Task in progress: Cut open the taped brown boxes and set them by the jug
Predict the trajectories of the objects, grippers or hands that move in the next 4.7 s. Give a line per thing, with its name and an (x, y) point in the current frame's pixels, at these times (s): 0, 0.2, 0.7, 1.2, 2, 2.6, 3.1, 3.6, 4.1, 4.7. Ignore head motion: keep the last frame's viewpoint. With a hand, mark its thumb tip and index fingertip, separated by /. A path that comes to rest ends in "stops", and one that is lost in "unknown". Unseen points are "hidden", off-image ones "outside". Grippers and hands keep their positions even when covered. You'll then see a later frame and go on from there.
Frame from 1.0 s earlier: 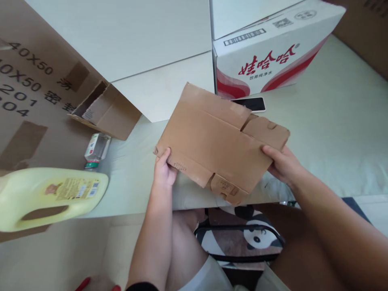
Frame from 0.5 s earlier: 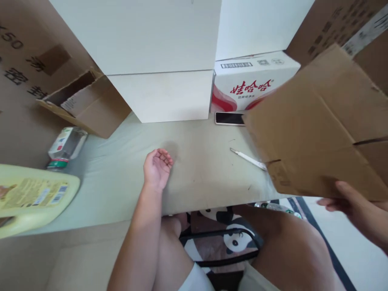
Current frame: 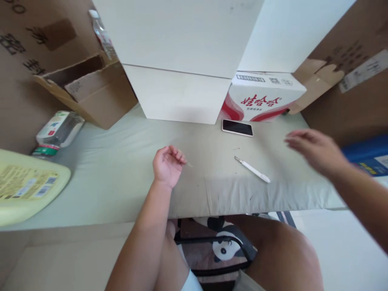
brown cardboard box with torn flaps: (94, 93) (94, 93) (94, 93) (94, 93) (96, 98) (129, 118) (192, 172) (215, 171) (214, 167) (217, 167)
left hand: (170, 145)/(174, 154) (176, 147)/(179, 162) (142, 156)/(148, 166) (130, 157)/(132, 165) (119, 158)/(115, 165) (77, 176)/(79, 179) (141, 147)/(144, 141) (182, 141)/(172, 141) (187, 141)/(176, 141) (185, 142)/(177, 143)

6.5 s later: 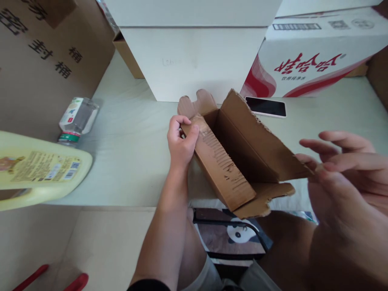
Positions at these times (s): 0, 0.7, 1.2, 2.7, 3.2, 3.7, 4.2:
brown cardboard box with torn flaps: (235, 155) (235, 155) (234, 155) (236, 152) (226, 149) (217, 147) (217, 126)
white utility knife: hidden hidden hidden hidden (276, 151) (279, 192) (268, 171)
left hand: (198, 125)/(187, 128) (197, 124)/(187, 128) (198, 124)/(188, 129) (189, 122)/(178, 126) unknown
right hand: (305, 167)/(312, 171) (279, 155)/(294, 153) (294, 150)/(278, 154) (284, 150)/(279, 150) (275, 156)/(271, 152) (275, 188)/(274, 206) (263, 162)/(258, 147)

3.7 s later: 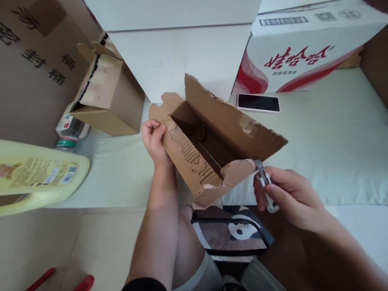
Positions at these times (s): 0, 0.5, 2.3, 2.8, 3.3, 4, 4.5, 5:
brown cardboard box with torn flaps: (209, 145) (208, 125) hidden (225, 165) (217, 152) (205, 150) (219, 155) (237, 158)
white utility knife: (267, 187) (258, 167) (265, 154) (291, 174) (291, 174) (267, 161) (275, 160) (289, 160)
right hand: (261, 183)/(262, 200) (253, 158)/(250, 143) (264, 159)/(260, 148) (270, 194)/(258, 153) (251, 187)/(249, 149) (270, 163)/(264, 160) (266, 162)/(251, 152) (277, 164)/(257, 158)

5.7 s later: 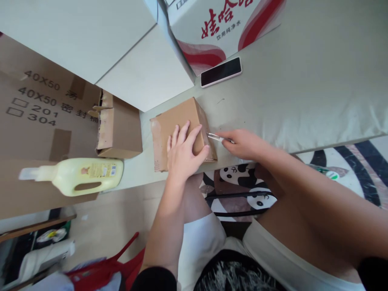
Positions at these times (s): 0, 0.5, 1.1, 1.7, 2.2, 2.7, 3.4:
white utility knife: (218, 138) (226, 142) (228, 142) (226, 151) (215, 148) (241, 140) (285, 128)
left hand: (205, 146)/(201, 126) (202, 140)/(197, 121) (202, 140)/(197, 121) (200, 140)/(195, 120) (203, 143)/(196, 121) (201, 138)/(195, 117) (147, 158)/(153, 156)
right hand: (224, 140)/(212, 139) (231, 145)/(217, 146) (234, 147)/(221, 149) (232, 162)/(217, 157) (213, 149)/(213, 153) unknown

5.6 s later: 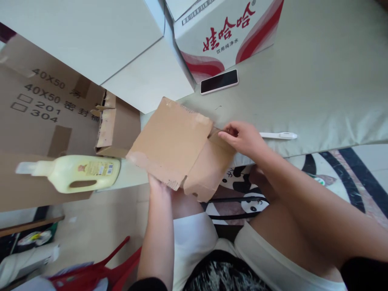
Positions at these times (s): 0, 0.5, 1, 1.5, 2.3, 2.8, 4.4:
brown cardboard box with torn flaps: (181, 150) (191, 121) (215, 72) outside stops
taped brown cardboard box: (118, 129) (118, 129) (118, 129) (118, 129) (132, 132) (169, 140) (193, 118)
left hand: (151, 153)/(160, 151) (159, 133)/(162, 130) (163, 130)/(164, 129) (144, 134)/(149, 137) (112, 164)/(115, 168) (103, 156)/(111, 148) (156, 133)/(170, 148)
right hand: (218, 134)/(223, 134) (227, 119)/(236, 103) unknown

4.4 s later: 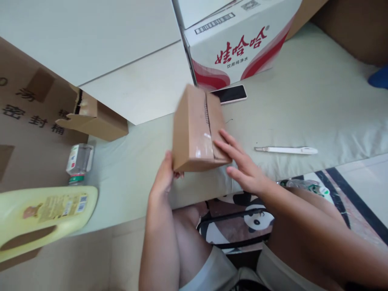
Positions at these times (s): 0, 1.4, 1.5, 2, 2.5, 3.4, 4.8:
taped brown cardboard box: (199, 131) (192, 135) (191, 135) (192, 136) (188, 130) (202, 139) (209, 168)
white utility knife: (286, 150) (235, 150) (232, 145) (236, 150) (258, 139) (268, 145) hidden
left hand: (167, 150)/(181, 168) (179, 150)/(175, 140) (180, 150)/(175, 140) (185, 145)/(178, 143) (173, 149)/(168, 147) (179, 148)/(179, 148) (171, 149)/(168, 153)
right hand: (223, 170)/(211, 144) (244, 150)/(232, 152) (240, 149)/(227, 147) (244, 155)/(230, 152) (261, 146)/(251, 141) (234, 170)/(226, 147) (262, 131)/(268, 149)

